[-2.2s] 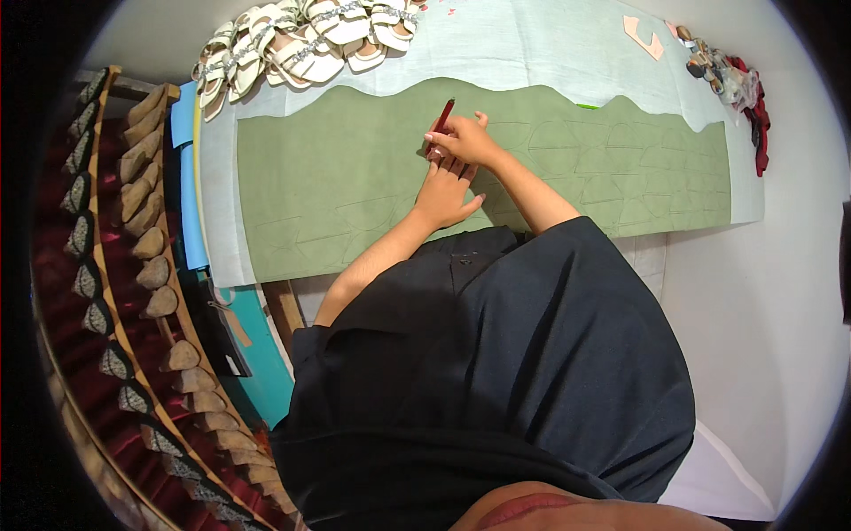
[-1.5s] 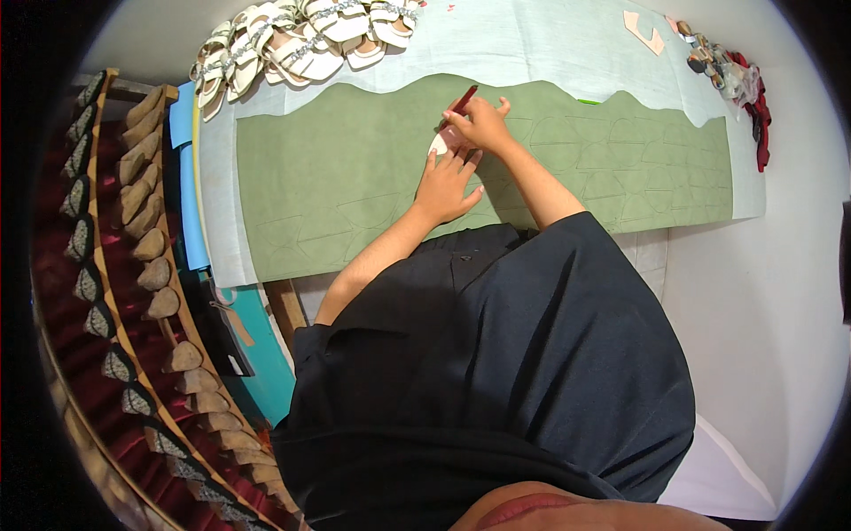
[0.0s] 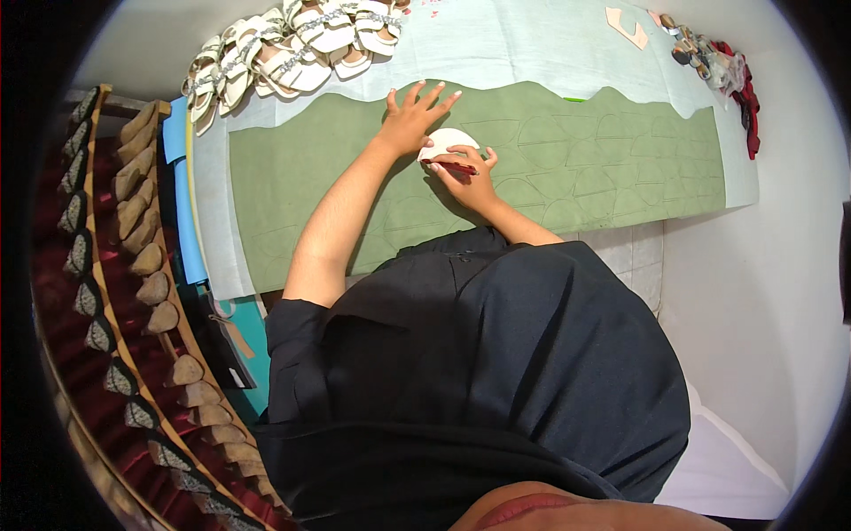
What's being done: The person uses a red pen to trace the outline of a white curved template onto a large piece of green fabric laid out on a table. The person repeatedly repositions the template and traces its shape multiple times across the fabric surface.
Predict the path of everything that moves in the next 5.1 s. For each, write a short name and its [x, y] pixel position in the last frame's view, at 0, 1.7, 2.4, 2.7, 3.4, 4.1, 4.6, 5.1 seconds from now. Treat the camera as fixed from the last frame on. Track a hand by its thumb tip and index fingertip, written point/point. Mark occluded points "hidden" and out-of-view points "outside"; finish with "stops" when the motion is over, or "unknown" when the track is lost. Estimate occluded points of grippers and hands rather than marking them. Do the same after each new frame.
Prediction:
red pen: [451, 166] [496, 145] [487, 113] [485, 115] [485, 114] [487, 115] [487, 115] [445, 145]
white semicircular template: [449, 142] [450, 142] [447, 141] [406, 143] [401, 182] stops
left hand: [427, 143]/[459, 97] [430, 145]/[440, 127] [438, 145]/[435, 129] [398, 147]/[398, 141] [394, 178]/[385, 175] [405, 195]/[394, 167] [403, 193]/[394, 165] [388, 194]/[380, 170]
right hand: [432, 170]/[432, 164] [487, 142]/[485, 134] [485, 111]/[488, 98] [484, 114]/[487, 98] [484, 112]/[487, 99] [484, 111]/[487, 100] [485, 114]/[487, 100] [433, 161]/[435, 133]

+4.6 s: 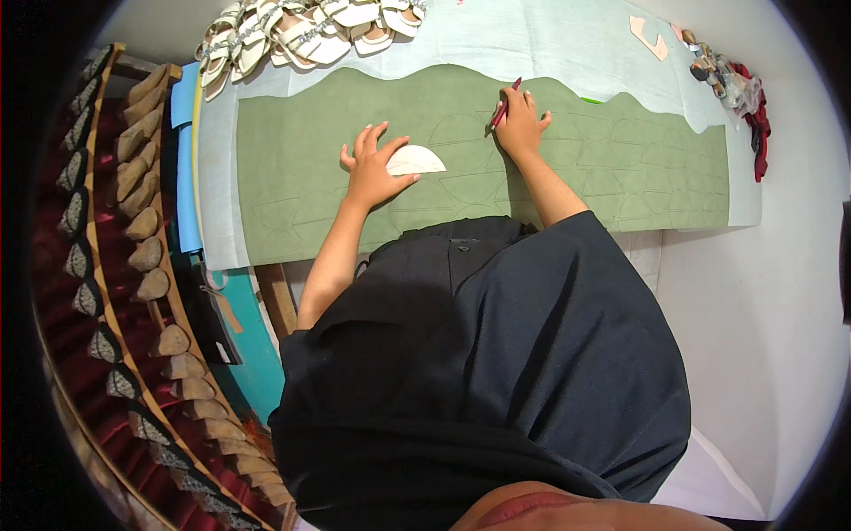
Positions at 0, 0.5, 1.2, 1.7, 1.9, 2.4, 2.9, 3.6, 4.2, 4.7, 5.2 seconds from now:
red pen: [503, 108] [459, 132] [455, 136] [455, 136] [455, 137] hidden hidden [399, 124] [387, 141] [396, 130] [387, 142]
white semicircular template: [415, 161] [413, 161] [412, 162] [413, 162] [413, 162] [414, 162] [416, 161] [415, 163] [406, 172] stops
left hand: [412, 176]/[405, 147] [396, 176]/[390, 151] [397, 175]/[392, 149] [382, 168]/[391, 156] [383, 169]/[392, 156] [382, 169]/[392, 157] [389, 181]/[408, 170] [420, 194]/[416, 175] stops
right hand: [501, 106]/[504, 92] [445, 147]/[449, 119] [439, 163]/[446, 125] unknown

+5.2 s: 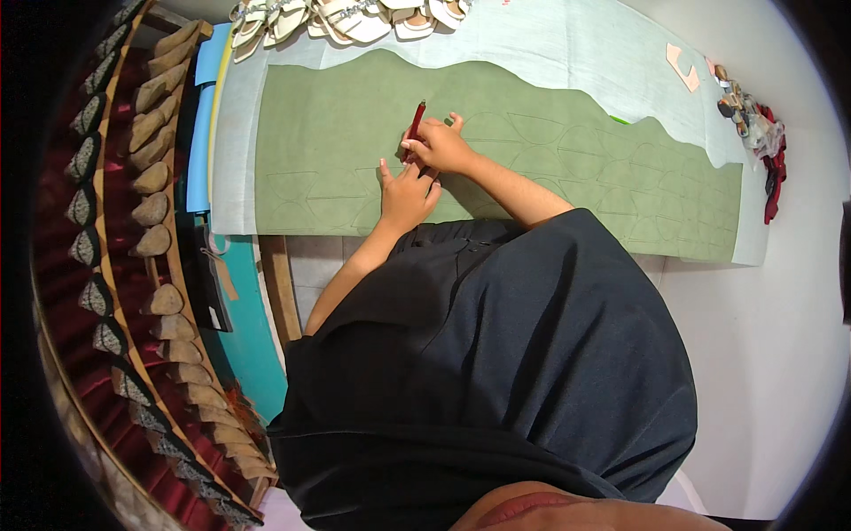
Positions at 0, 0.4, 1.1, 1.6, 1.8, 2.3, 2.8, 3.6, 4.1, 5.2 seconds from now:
red pen: [414, 129] [416, 125] [494, 144] [499, 161] [498, 161] [444, 182] [434, 183] [493, 169] [499, 170] [493, 149]
white semicircular template: [424, 163] [422, 163] [445, 153] [445, 154] [443, 155] [440, 151] [437, 150] [441, 156] [442, 155] [433, 114]
left hand: [435, 184]/[438, 167] [435, 183]/[438, 167] [436, 166]/[431, 166] [432, 161]/[439, 134] [433, 158]/[440, 125] [433, 151]/[443, 116] [434, 142]/[441, 115] [432, 159]/[445, 119] [432, 161]/[443, 131] [423, 139]/[433, 118]
right hand: [407, 145]/[408, 144] [408, 139]/[414, 140] [479, 148]/[477, 153] [484, 165]/[479, 166] [484, 166]/[479, 166] [432, 185]/[425, 174] [422, 188]/[412, 176] [477, 172]/[477, 169] [483, 170]/[483, 169] [485, 146]/[485, 131]

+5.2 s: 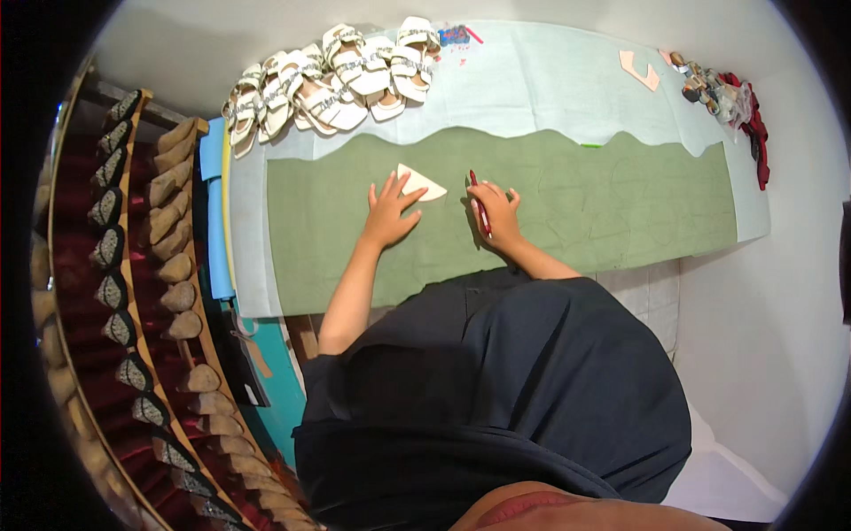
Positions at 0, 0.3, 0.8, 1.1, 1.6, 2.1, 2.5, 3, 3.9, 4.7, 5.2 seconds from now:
red pen: [480, 206] [476, 206] [478, 200] [477, 200] [471, 203] [470, 204] [465, 207] [466, 206] [461, 195] [428, 164] [425, 159]
left hand: [417, 210]/[421, 189] [418, 199]/[404, 170] [422, 203]/[405, 174] [426, 200]/[408, 176] [419, 200]/[405, 182] unknown
right hand: [473, 204]/[469, 190] [471, 206]/[467, 191] [474, 200]/[470, 186] [474, 201]/[468, 187] [469, 204]/[462, 190] [466, 206]/[461, 192] [465, 209]/[458, 193] [465, 211]/[457, 193] [461, 199]/[455, 177] [414, 170]/[419, 173] [417, 168]/[426, 172]

